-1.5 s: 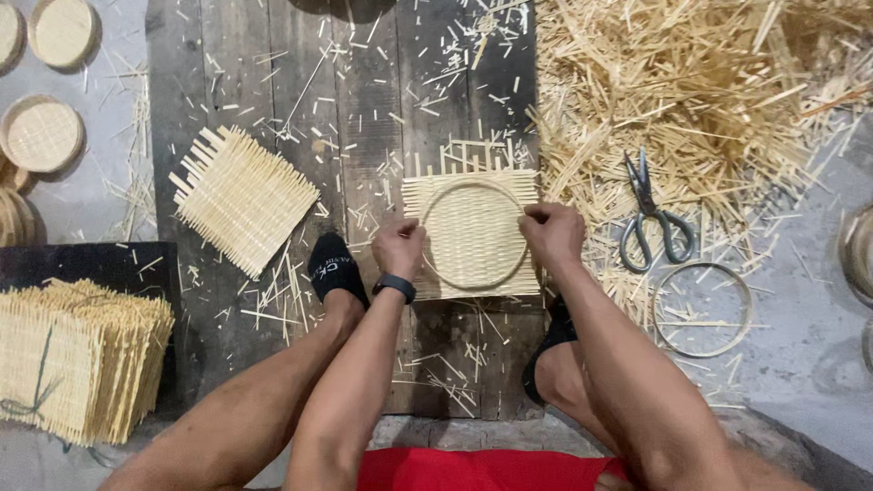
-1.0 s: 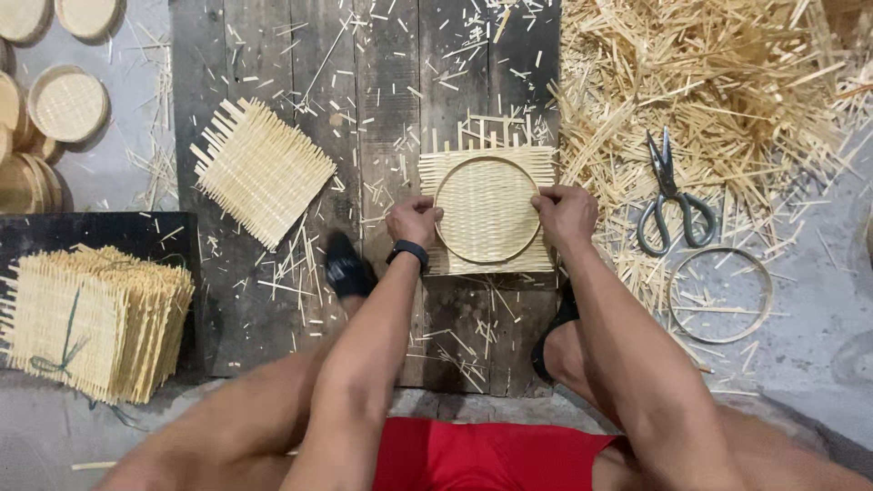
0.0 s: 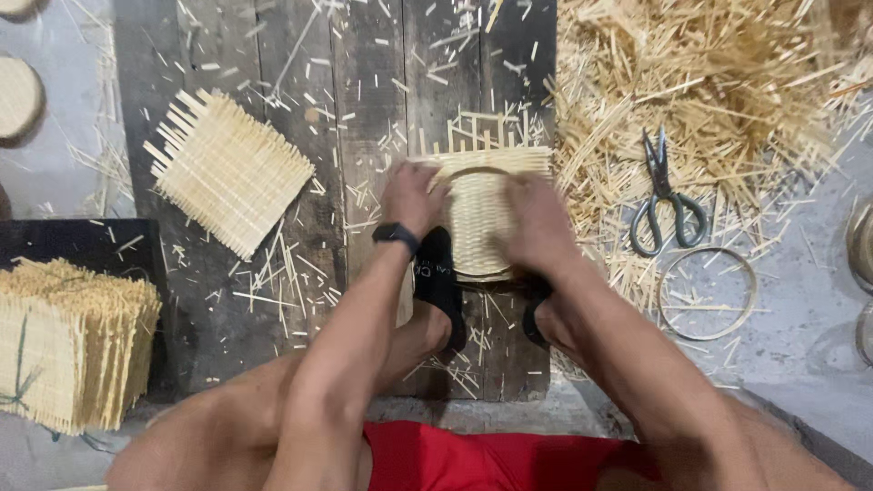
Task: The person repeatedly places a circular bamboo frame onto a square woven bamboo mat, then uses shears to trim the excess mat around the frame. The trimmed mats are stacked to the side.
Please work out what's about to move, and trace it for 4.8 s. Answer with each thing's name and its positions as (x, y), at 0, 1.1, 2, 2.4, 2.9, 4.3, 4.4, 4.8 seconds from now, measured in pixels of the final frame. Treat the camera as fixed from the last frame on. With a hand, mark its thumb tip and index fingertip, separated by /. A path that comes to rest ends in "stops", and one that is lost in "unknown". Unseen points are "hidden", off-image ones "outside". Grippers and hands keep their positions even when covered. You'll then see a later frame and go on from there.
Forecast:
large metal shears: (663, 195) (663, 195) (640, 206) (596, 246) (569, 219) (559, 202) stops
round dark wooden mold: hidden hidden (470, 216) (482, 222) (487, 220) (488, 216) (489, 218) (485, 210)
left hand: (444, 185)/(434, 170) (474, 166)/(468, 155) (507, 226)/(456, 181) (504, 256)/(507, 193) (502, 253)/(484, 189) (498, 253)/(491, 189) (494, 254)/(494, 189) (514, 242)/(484, 178)
right hand: (493, 239)/(510, 199) (500, 153)/(495, 167) (617, 243)/(642, 227) (581, 263)/(599, 244) (565, 232)/(592, 220) (560, 218)/(587, 207) (567, 218)/(593, 207) (576, 216)/(595, 201)

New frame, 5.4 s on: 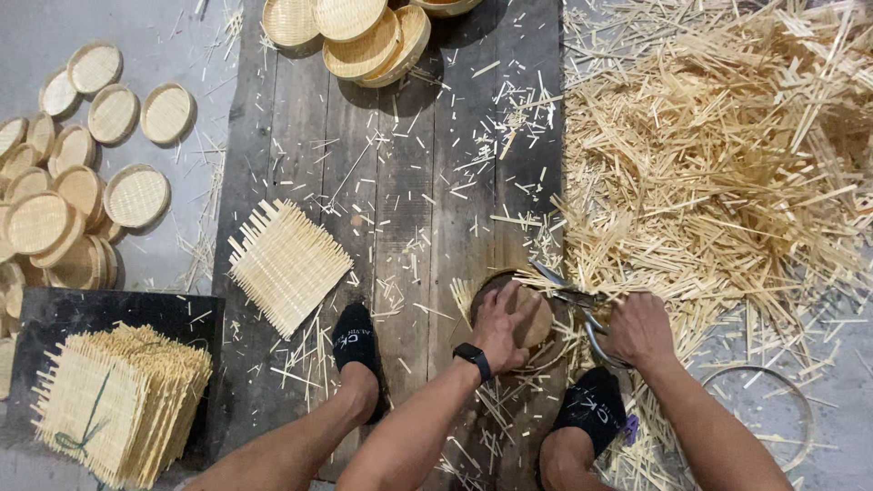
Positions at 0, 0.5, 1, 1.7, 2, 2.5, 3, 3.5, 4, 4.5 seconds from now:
large metal shears: (582, 300) (588, 315) (595, 317) (592, 317) (581, 314) (586, 318) (655, 358) (738, 263) (686, 317) (688, 317)
woven bamboo mat: (513, 316) (514, 315) (510, 316) (514, 325) (513, 326) (513, 333) (512, 335) (510, 337) (515, 329) (530, 339)
circular bamboo frame: (516, 318) (513, 320) (510, 319) (514, 326) (513, 326) (513, 333) (512, 335) (510, 337) (515, 329) (530, 339)
round dark wooden mold: (517, 315) (512, 319) (509, 320) (512, 328) (512, 328) (510, 335) (510, 338) (506, 338) (513, 333) (529, 343)
pile of bamboo scraps: (720, 170) (720, 170) (720, 170) (720, 170) (720, 170) (720, 170) (720, 170) (783, 176) (744, 150) (744, 150)
left hand: (522, 353)/(533, 292) (528, 356)/(526, 292) (540, 356)/(525, 290) (522, 375)/(546, 316) (521, 374)/(544, 323) (492, 380)/(542, 344) (503, 380)/(542, 342) (510, 381)/(537, 343) (519, 279)/(508, 276) (546, 285)/(535, 282)
right hand: (598, 340)/(638, 334) (605, 324)/(619, 312) (611, 322)/(621, 313) (601, 333)/(624, 322) (609, 332)/(625, 338) (604, 339)/(617, 336) (639, 378)/(662, 391) (740, 264)/(769, 289) (657, 349)/(683, 338) (572, 321)/(576, 325)

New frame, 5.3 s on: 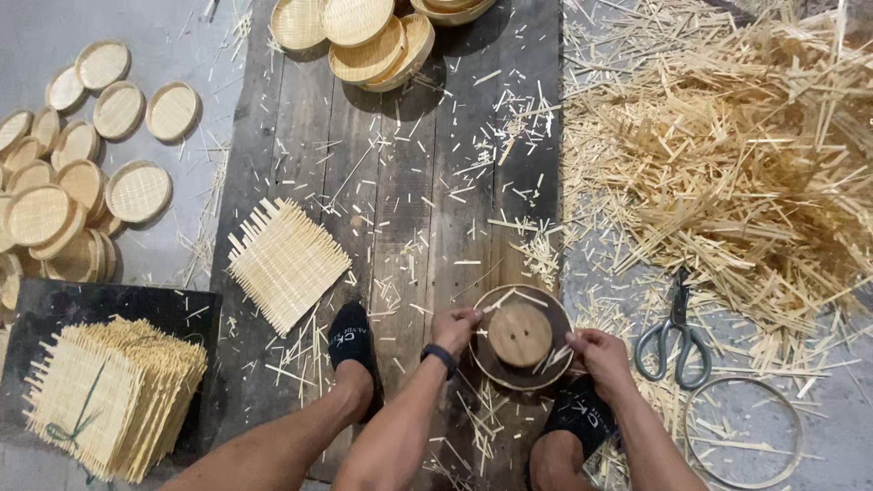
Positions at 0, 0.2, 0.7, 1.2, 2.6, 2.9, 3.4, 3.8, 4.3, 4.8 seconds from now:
woven bamboo mat: (520, 337) (519, 323) (516, 304) (498, 301) (387, 13) stops
circular bamboo frame: (520, 337) (519, 323) (516, 304) (498, 301) (387, 13) stops
round dark wooden mold: (520, 336) (519, 322) (527, 319) (567, 342) (500, 312) (500, 312) (500, 312) (500, 312) hidden hidden
woven bamboo mat: (288, 266) (288, 266) (288, 266) (288, 266) (288, 257) (288, 256) (291, 254) (376, 201) (498, 314) (492, 321)
left hand: (481, 313)/(476, 312) (492, 342)/(498, 342) (492, 331)/(492, 309) (460, 284)/(464, 287) (326, 291)/(306, 267) (319, 287)/(306, 269) (291, 276)/(287, 268) (369, 262)/(378, 269) (454, 315)/(438, 301) (445, 321)/(441, 316)
right hand: (568, 335)/(567, 335) (561, 349)/(559, 351) (556, 336)/(564, 318) (600, 363)/(577, 340) (557, 348)/(547, 355) (558, 347)/(549, 350) (558, 351)/(549, 349) (573, 332)/(554, 334) (545, 331)/(551, 329) (581, 348)/(586, 339)

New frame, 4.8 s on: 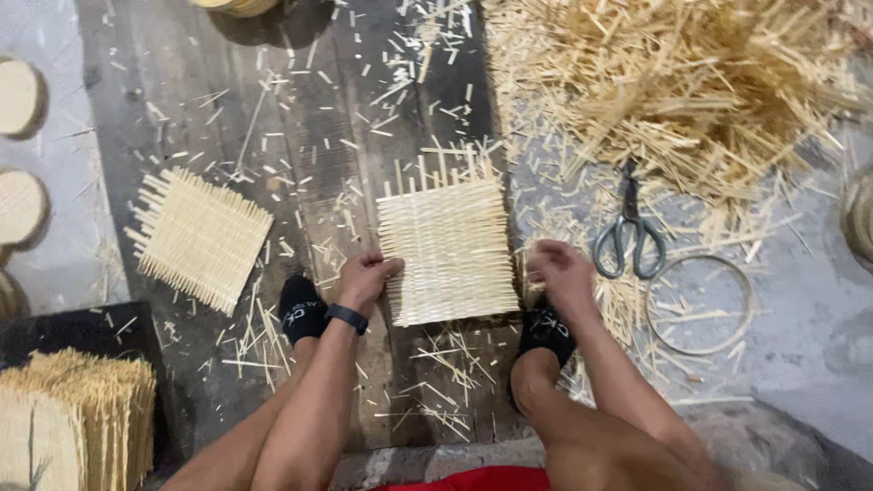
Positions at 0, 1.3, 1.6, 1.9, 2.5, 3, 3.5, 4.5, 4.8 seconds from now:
circular bamboo frame: (698, 306) (489, 271) (468, 274) (451, 245) (452, 247) (449, 244) (453, 247) (456, 254) (458, 252)
left hand: (399, 263)/(395, 259) (407, 199)/(420, 228) (398, 204)/(393, 237) (381, 209)/(390, 215) (402, 245)/(393, 238) (400, 244)/(390, 238) (404, 245)/(394, 239) (442, 200)/(444, 198) (448, 193)/(443, 199)
right hand: (539, 257)/(543, 247) (563, 186)/(558, 221) (508, 191)/(536, 220) (519, 216)/(515, 206) (500, 227)/(508, 215) (497, 225)/(503, 216) (501, 225)/(508, 216) (458, 205)/(457, 200) (470, 186)/(472, 188)

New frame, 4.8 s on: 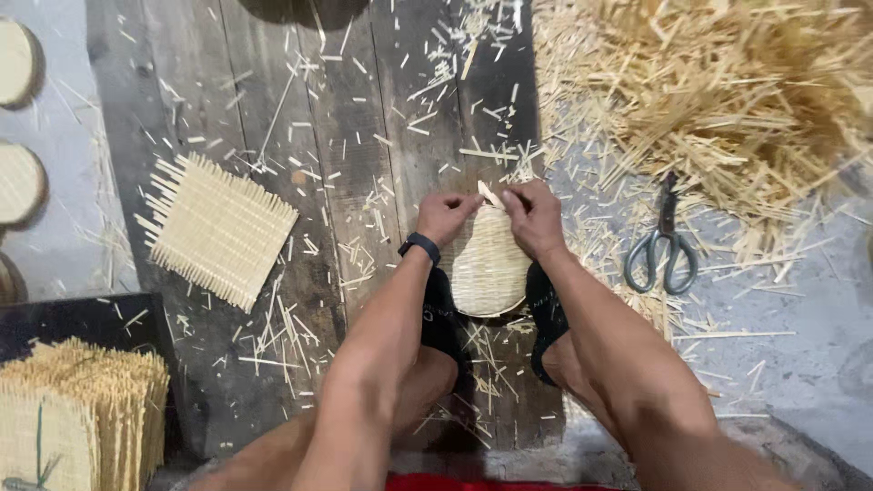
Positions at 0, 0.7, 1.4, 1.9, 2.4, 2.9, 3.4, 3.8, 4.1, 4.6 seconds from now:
large metal shears: (664, 235) (657, 231) (630, 269) (589, 268) (569, 272) (586, 267) (588, 254) (586, 250) (590, 248) (567, 243)
round dark wooden mold: hidden (478, 254) (494, 260) (498, 253) (495, 258) (506, 256) (506, 258) (506, 257) (504, 258) (498, 261)
woven bamboo mat: (488, 259) (485, 256) (497, 260) (498, 256) (495, 261) (507, 259) (506, 261) (507, 257) (505, 258) (498, 259)
circular bamboo frame: (488, 259) hidden hidden hidden hidden hidden hidden (506, 258) (504, 260) (498, 261)
left hand: (481, 197)/(474, 202) (481, 310)/(478, 291) (512, 300)/(533, 239) (506, 292)/(507, 229) (507, 303)/(516, 250) (539, 283)/(498, 227) (518, 296)/(513, 227) (530, 290)/(510, 228) (509, 299)/(521, 234) (481, 306)/(519, 245)
right hand: (507, 193)/(507, 194) (637, 267)/(665, 247) (610, 290)/(613, 299) (564, 291)/(573, 304) (555, 295)/(570, 308) (593, 287)/(620, 284) (584, 272)/(618, 257) (590, 270)/(618, 248) (592, 260)/(618, 252) (577, 258)/(596, 233)

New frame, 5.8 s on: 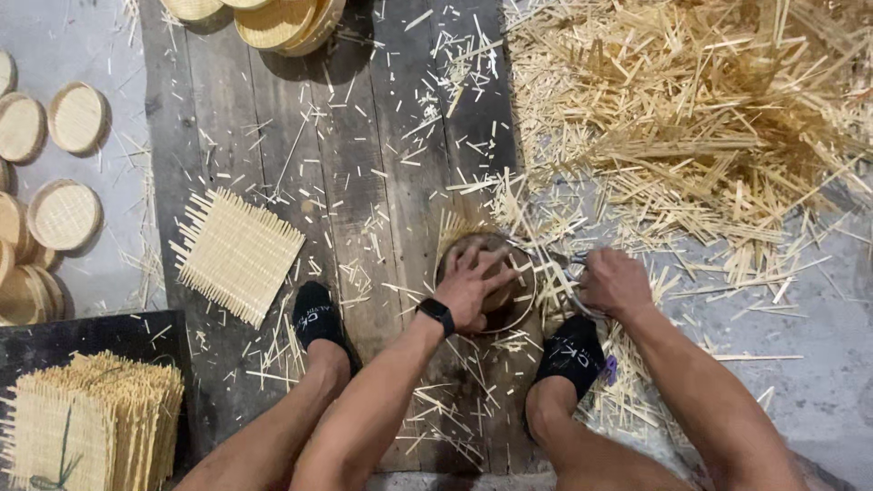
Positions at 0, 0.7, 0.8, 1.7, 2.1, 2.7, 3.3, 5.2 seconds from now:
large metal shears: (566, 263) (554, 262) (564, 265) (570, 265) (652, 245) (651, 243) (651, 243) hidden
round dark wooden mold: (486, 281) (491, 289) (490, 289) (488, 296) (494, 299) (499, 306) (503, 295) hidden
woven bamboo mat: (486, 280) (491, 288) (490, 289) (488, 296) (494, 297) (501, 305) (503, 295) hidden
circular bamboo frame: (486, 282) (491, 290) (490, 290) (488, 296) (494, 297) (501, 305) (503, 295) hidden
left hand: (488, 321)/(515, 262) (502, 327)/(515, 265) (498, 326)/(517, 267) (477, 334)/(529, 307) (495, 277)/(478, 246) (493, 252)/(483, 253) (470, 281)/(458, 280) (343, 276)/(352, 279)
right hand: (582, 281)/(595, 259) (571, 281)/(592, 264) (580, 279)/(597, 266) (586, 273)/(602, 266) (631, 285)/(660, 261) (532, 285)/(537, 279) (540, 288)/(555, 301) unknown

